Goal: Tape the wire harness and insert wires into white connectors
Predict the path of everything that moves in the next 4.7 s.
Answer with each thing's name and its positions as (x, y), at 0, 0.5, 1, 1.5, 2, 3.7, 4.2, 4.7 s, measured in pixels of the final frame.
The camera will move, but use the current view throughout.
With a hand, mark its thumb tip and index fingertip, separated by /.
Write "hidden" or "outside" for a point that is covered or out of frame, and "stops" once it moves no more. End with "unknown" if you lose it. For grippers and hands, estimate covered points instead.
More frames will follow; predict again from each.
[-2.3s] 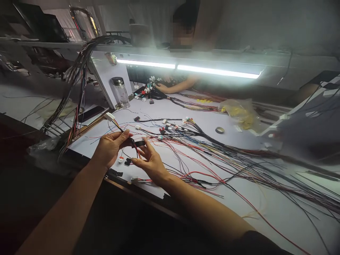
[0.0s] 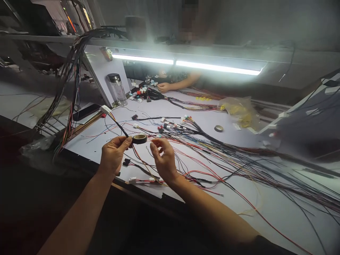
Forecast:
black tape roll: (140, 139) (121, 148) (126, 142) (132, 143) (147, 144) hidden hidden (133, 140)
wire harness branch with white connector: (129, 140) (119, 137) (119, 134) (127, 135) (128, 139) (126, 136) (125, 134) (124, 131)
left hand: (133, 138)/(131, 138) (122, 136)/(121, 133) (124, 132)/(120, 135) (132, 135)/(128, 136) (131, 138)/(128, 138) unknown
right hand: (149, 146)/(148, 146) (134, 155)/(129, 155) (131, 158)/(129, 153) (126, 151)/(126, 151) (152, 139)/(149, 144) (163, 164)/(163, 170) (164, 201)/(157, 188) (156, 190)/(156, 170)

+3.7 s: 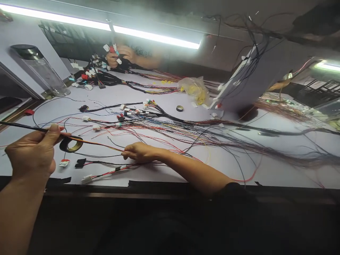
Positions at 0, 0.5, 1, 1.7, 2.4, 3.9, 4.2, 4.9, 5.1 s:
black tape roll: hidden hidden (74, 137) (70, 144) (93, 140) (79, 155) (86, 153) (84, 158) (98, 146)
wire harness branch with white connector: (59, 134) (56, 131) (53, 128) (54, 131) (58, 143) (57, 149) (64, 147) (66, 145) (65, 148)
right hand: (123, 155)/(125, 161) (128, 190)/(118, 181) (118, 183)/(116, 163) (74, 166)/(76, 149) (95, 134)/(94, 142) (90, 151)/(93, 153) (98, 147)/(100, 150) (71, 165)/(76, 172) (97, 137)/(100, 148)

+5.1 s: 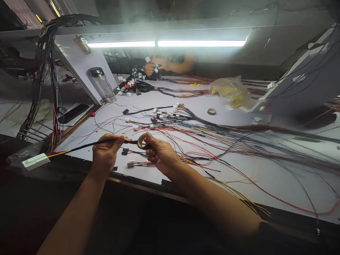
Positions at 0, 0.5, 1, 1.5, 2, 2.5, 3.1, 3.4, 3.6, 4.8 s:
black tape roll: (143, 142) (146, 139) (138, 146) (140, 140) (140, 142) (137, 151) (148, 143) (150, 142) (149, 145) (148, 140)
wire harness branch with white connector: (120, 141) (131, 142) (128, 143) (125, 140) (127, 138) (129, 138) (131, 142) (137, 143) (139, 140) (130, 141)
left hand: (124, 138)/(119, 138) (137, 142)/(135, 141) (134, 141)/(130, 142) (130, 138)/(129, 132) (133, 137)/(133, 131) (133, 137)/(133, 134) (135, 140)/(134, 135) (143, 143)/(142, 143) (145, 143)/(145, 140) (134, 140)/(134, 137)
right hand: (145, 133)/(144, 143) (155, 132)/(150, 138) (142, 150)/(139, 142) (143, 147)/(144, 151) (146, 145)/(146, 149) (145, 152)/(136, 147) (147, 141)/(148, 142) (148, 143)/(148, 144) (146, 150)/(148, 156) (156, 135)/(152, 131)

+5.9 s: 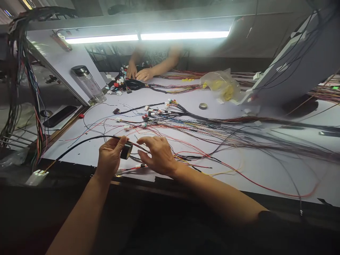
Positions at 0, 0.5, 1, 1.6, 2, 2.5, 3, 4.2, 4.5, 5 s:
black tape roll: (126, 151) (134, 149) (143, 142) (137, 147) (135, 146) (138, 151) (147, 139) (138, 150) (150, 138) (151, 138)
wire harness branch with white connector: (122, 139) (123, 141) (127, 144) (128, 141) (125, 138) (124, 137) (134, 141) (130, 135) (130, 136) (136, 139)
left hand: (127, 138)/(127, 140) (127, 140)/(127, 140) (130, 145)/(130, 141) (132, 141)/(129, 140) (130, 138)/(129, 135) (128, 135)/(127, 134) (139, 141)/(137, 140) (134, 132)/(137, 131) (133, 133)/(135, 133) (141, 139)/(140, 139)
right hand: (138, 153)/(136, 144) (137, 144)/(134, 141) (144, 141)/(145, 141) (134, 149)/(134, 144) (145, 148)/(144, 144) (140, 144)/(135, 141) (146, 139)/(145, 141) (144, 147)/(134, 145) (152, 135)/(148, 132) (152, 138)/(152, 140)

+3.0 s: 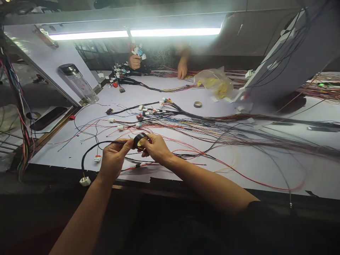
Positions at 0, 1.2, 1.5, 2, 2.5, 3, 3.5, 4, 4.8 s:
black tape roll: (140, 140) (131, 151) (143, 139) (145, 139) (137, 144) (135, 152) (140, 146) (142, 143) hidden
wire harness branch with white connector: (126, 142) (123, 137) (122, 137) (129, 141) (126, 137) (121, 138) (123, 139) (124, 137) (131, 136)
left hand: (132, 143)/(130, 141) (126, 134)/(130, 132) (125, 135)/(127, 135) (134, 141)/(133, 141) (131, 136)/(127, 138) (125, 136)/(127, 138) (126, 136)/(127, 138) (128, 134)/(130, 138) (138, 134)/(139, 137)
right hand: (140, 140)/(139, 142) (138, 149)/(127, 147) (145, 136)/(141, 132) (146, 138)/(146, 141) (142, 152)/(140, 151) (138, 156)/(131, 163) (141, 154)/(145, 130) (138, 149)/(145, 144) (142, 147)/(133, 145)

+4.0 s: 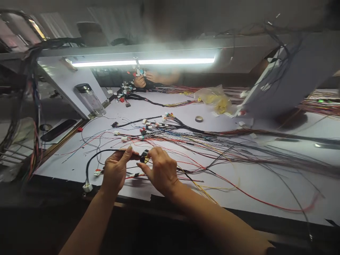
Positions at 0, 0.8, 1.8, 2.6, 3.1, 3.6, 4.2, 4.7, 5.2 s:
black tape roll: (144, 157) hidden (150, 152) (145, 152) (145, 149) (144, 148) (151, 156) (148, 157) (147, 161)
wire harness branch with white connector: (128, 151) (134, 150) (139, 154) (135, 150) (136, 150) (135, 146) (132, 149) (136, 150) (141, 150)
left hand: (132, 148)/(134, 152) (141, 148)/(142, 151) (143, 155)/(140, 152) (139, 150)/(136, 150) (139, 150)/(135, 149) (140, 146)/(137, 144) (136, 148)/(135, 148) (139, 151)/(138, 150) (145, 153)/(145, 150)
right hand: (140, 163)/(147, 158) (144, 161)/(136, 159) (152, 151)/(150, 154) (157, 160)/(160, 163) (160, 168)/(161, 156) (152, 163)/(152, 157) (160, 156)/(150, 158) (149, 162)/(151, 142) (152, 162)/(151, 152)

